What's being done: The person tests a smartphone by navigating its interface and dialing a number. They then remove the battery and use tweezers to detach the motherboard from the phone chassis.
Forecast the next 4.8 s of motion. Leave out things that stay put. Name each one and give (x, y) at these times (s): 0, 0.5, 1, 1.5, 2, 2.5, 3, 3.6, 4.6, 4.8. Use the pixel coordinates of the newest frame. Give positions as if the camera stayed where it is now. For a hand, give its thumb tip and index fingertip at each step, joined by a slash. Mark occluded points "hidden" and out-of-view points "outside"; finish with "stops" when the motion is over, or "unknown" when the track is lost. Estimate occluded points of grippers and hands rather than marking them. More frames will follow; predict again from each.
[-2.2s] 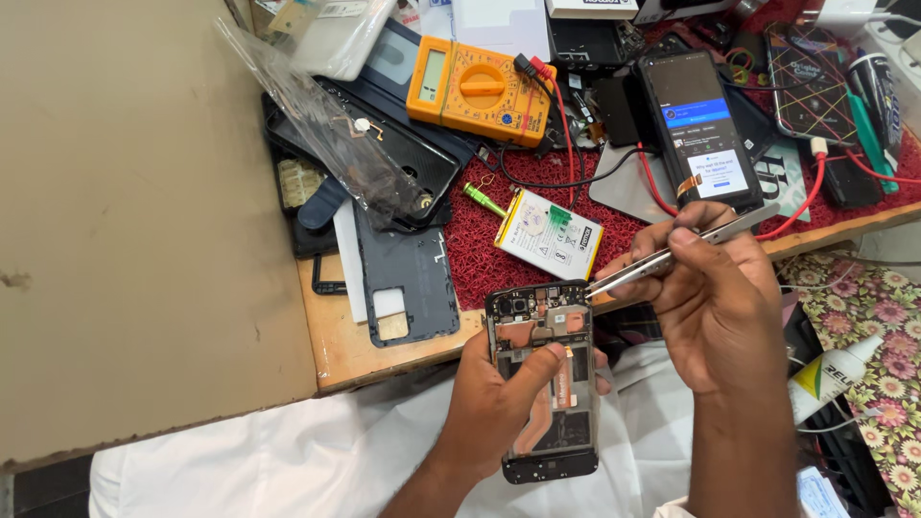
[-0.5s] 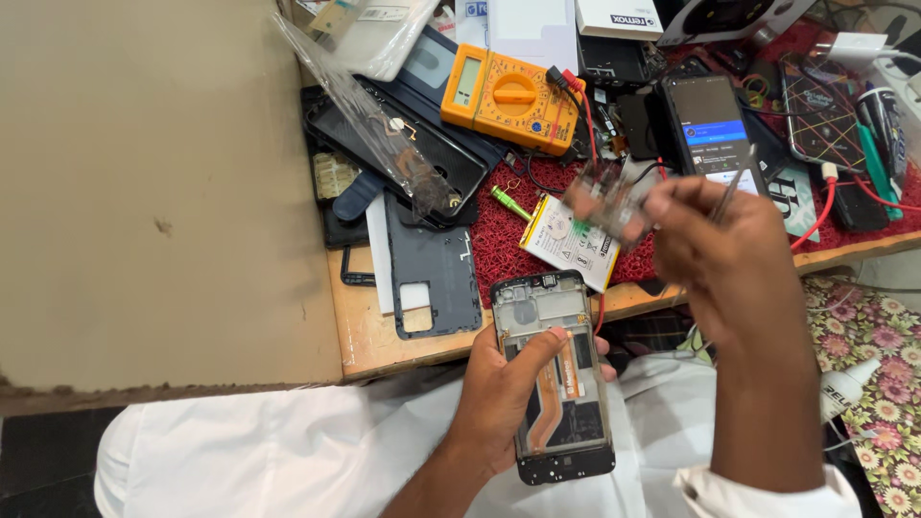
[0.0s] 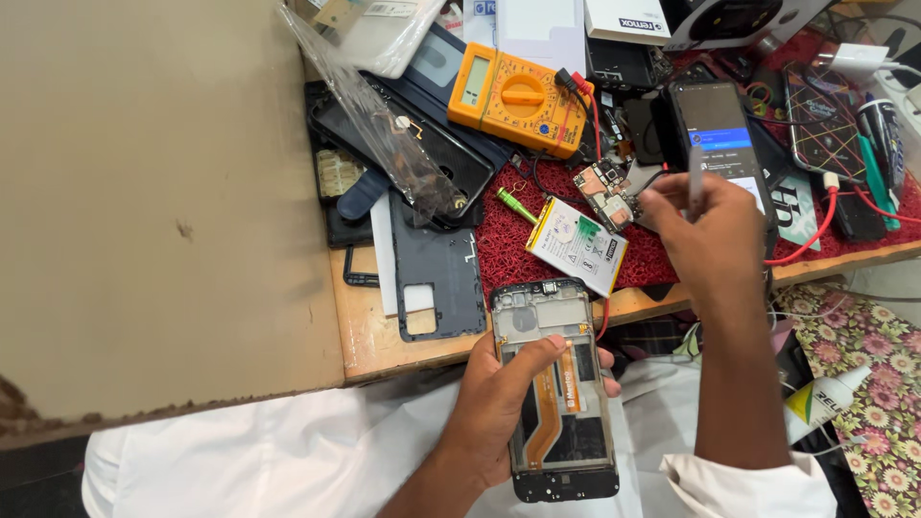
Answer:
opened phone chassis with orange flex cables: (554, 390) (555, 403) (564, 414) (569, 418) (570, 421) (564, 422) (571, 429) (576, 436) (567, 422) (574, 422)
metal tweezers: (695, 180) (758, 313) (716, 376) (730, 388) (735, 392) (735, 398) (712, 411) (716, 416) (700, 400) (737, 377)
small square earpiece speaker: (550, 288) (554, 299) (574, 309) (580, 311) (579, 313) (581, 317) (581, 320) (585, 328) (577, 315) (584, 317)
left hand: (557, 339)/(574, 321) (560, 349)/(583, 327) (543, 333)/(596, 324) (542, 335)/(600, 331) (545, 341)/(592, 334) (546, 346)/(587, 344) (548, 348)/(590, 346) (552, 356)/(581, 349) (548, 337)/(576, 340) (551, 341)/(595, 343)
right hand: (648, 188)/(650, 191) (798, 288)/(743, 292) (669, 369)/(683, 355) (674, 374)/(701, 368) (675, 374)/(714, 354) (662, 388)/(686, 360) (637, 381)/(681, 389) (645, 381)/(697, 397) (630, 368)/(678, 376) (683, 364)/(727, 363)

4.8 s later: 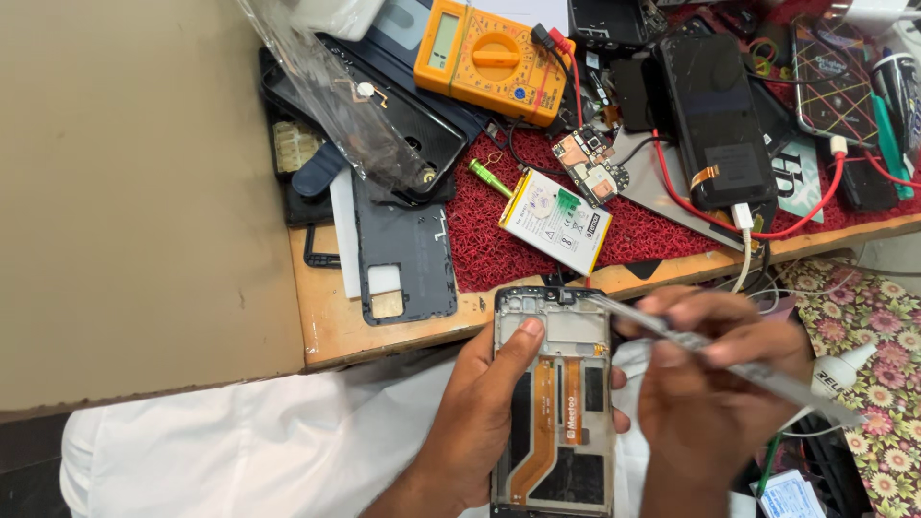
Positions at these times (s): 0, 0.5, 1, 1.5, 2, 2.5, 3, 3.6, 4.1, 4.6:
opened phone chassis with orange flex cables: (553, 406) (546, 394) (539, 388) (541, 372) (474, 281) (447, 292) (429, 258) (436, 271) (458, 290) (468, 288)
metal tweezers: (724, 358) (599, 325) (579, 317) (575, 287) (522, 283) (607, 268) (904, 331) (848, 258) (860, 244) (862, 241)
small square earpiece speaker: (566, 296) (556, 296) (547, 295) hidden hidden hidden hidden hidden hidden hidden
left hand: (529, 323)/(577, 324) (529, 320)/(562, 321) (525, 317)/(558, 317) (520, 303)/(549, 301) (451, 208)/(455, 188) (424, 220)/(420, 191) (413, 194)/(387, 153) (418, 198)/(393, 165) (424, 204)/(399, 183) (408, 216)/(370, 180)
right hand: (667, 345)/(714, 344) (576, 329)/(571, 279) (561, 317)/(553, 268) (568, 297)/(569, 276) (495, 305)/(497, 306) (603, 286)/(603, 265) (875, 328)/(909, 340) (832, 263)/(870, 277) (824, 293)/(838, 285) (470, 376)/(522, 294)

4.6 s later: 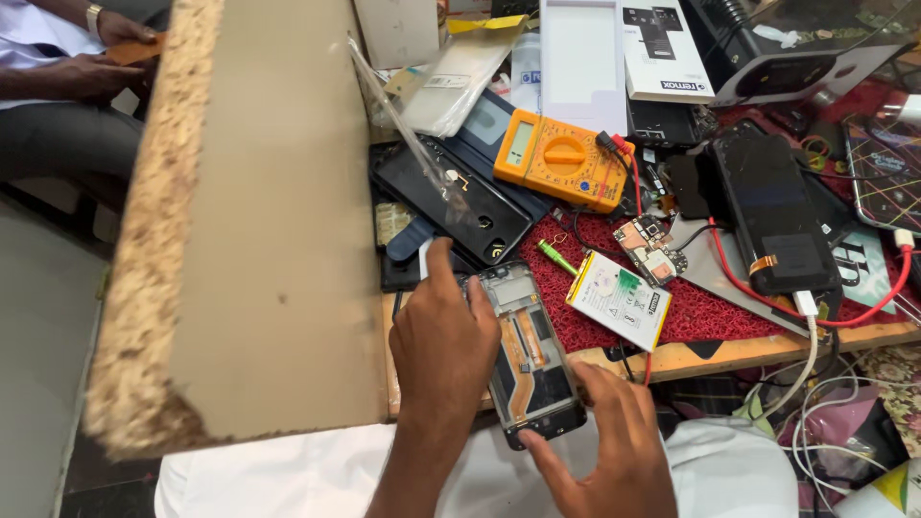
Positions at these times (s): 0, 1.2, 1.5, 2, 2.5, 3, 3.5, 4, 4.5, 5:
opened phone chassis with orange flex cables: (528, 354) (520, 363) (529, 365) (499, 343) stops
red multimeter test lead: (648, 368) (648, 368) (648, 368) (648, 368) (648, 368) (699, 420) (703, 461) (692, 471) (680, 449) (641, 300)
black multimeter test lead: (626, 366) (626, 366) (626, 366) (626, 366) (626, 366) (626, 366) (682, 407) (668, 404) (669, 381) (691, 383)
left hand: (476, 284)/(444, 249) (462, 346)/(444, 321) (483, 384)/(450, 321) (543, 406)/(519, 356) (606, 221)/(641, 184) (585, 513)/(577, 453) (536, 414)/(517, 455) (543, 458)/(553, 452) (555, 459)/(548, 427) (500, 398)/(497, 363)
right hand: (525, 441)/(580, 363) (550, 450)/(559, 362) (575, 431)/(564, 328) (655, 278)/(664, 237) (693, 396)/(692, 387) (654, 457)/(630, 461) (715, 462)/(718, 405) outside/(670, 506) (632, 482)/(619, 477) (654, 467)/(635, 440)

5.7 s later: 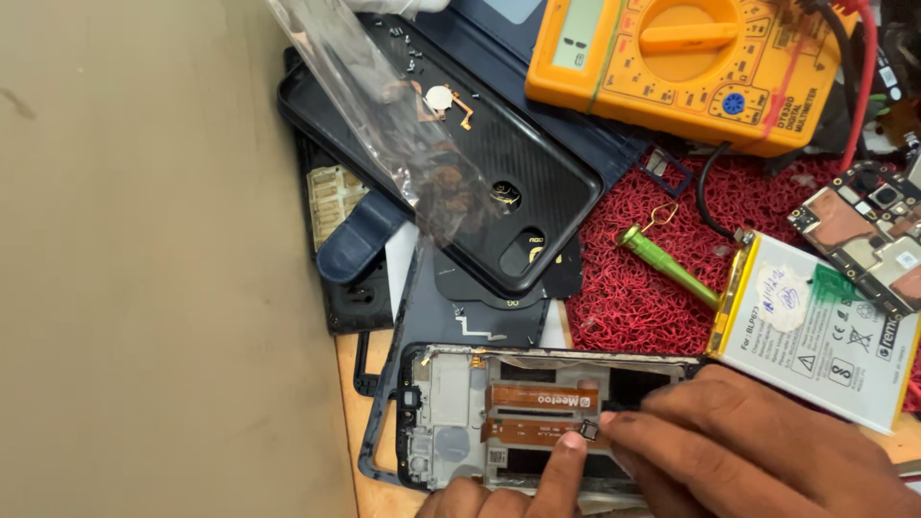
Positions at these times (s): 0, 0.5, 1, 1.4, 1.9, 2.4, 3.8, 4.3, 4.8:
red multimeter test lead: (863, 94) outside outside outside outside outside outside stops
left hand: (548, 474)/(552, 451) (552, 437)/(542, 423) (568, 448)/(570, 408) (568, 446)/(575, 406) (568, 419)/(579, 397) (572, 427)/(577, 405) (580, 425)/(588, 407) stops
right hand: (618, 461)/(619, 423) (592, 424)/(606, 397) (629, 452)/(639, 424) (624, 447)/(627, 418) (646, 457)/(623, 412) (671, 459)/(627, 422) (671, 457)/(657, 411) (683, 440)/(651, 413) (678, 438)/(653, 406)

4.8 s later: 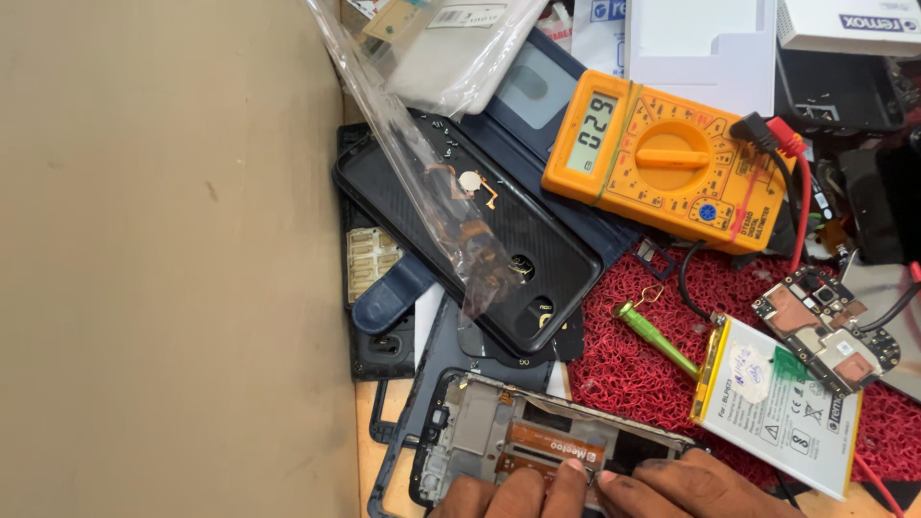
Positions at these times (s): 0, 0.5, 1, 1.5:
right hand: (654, 506)/(631, 472) (629, 517)/(618, 483) outside/(611, 490) (633, 515)/(616, 490)

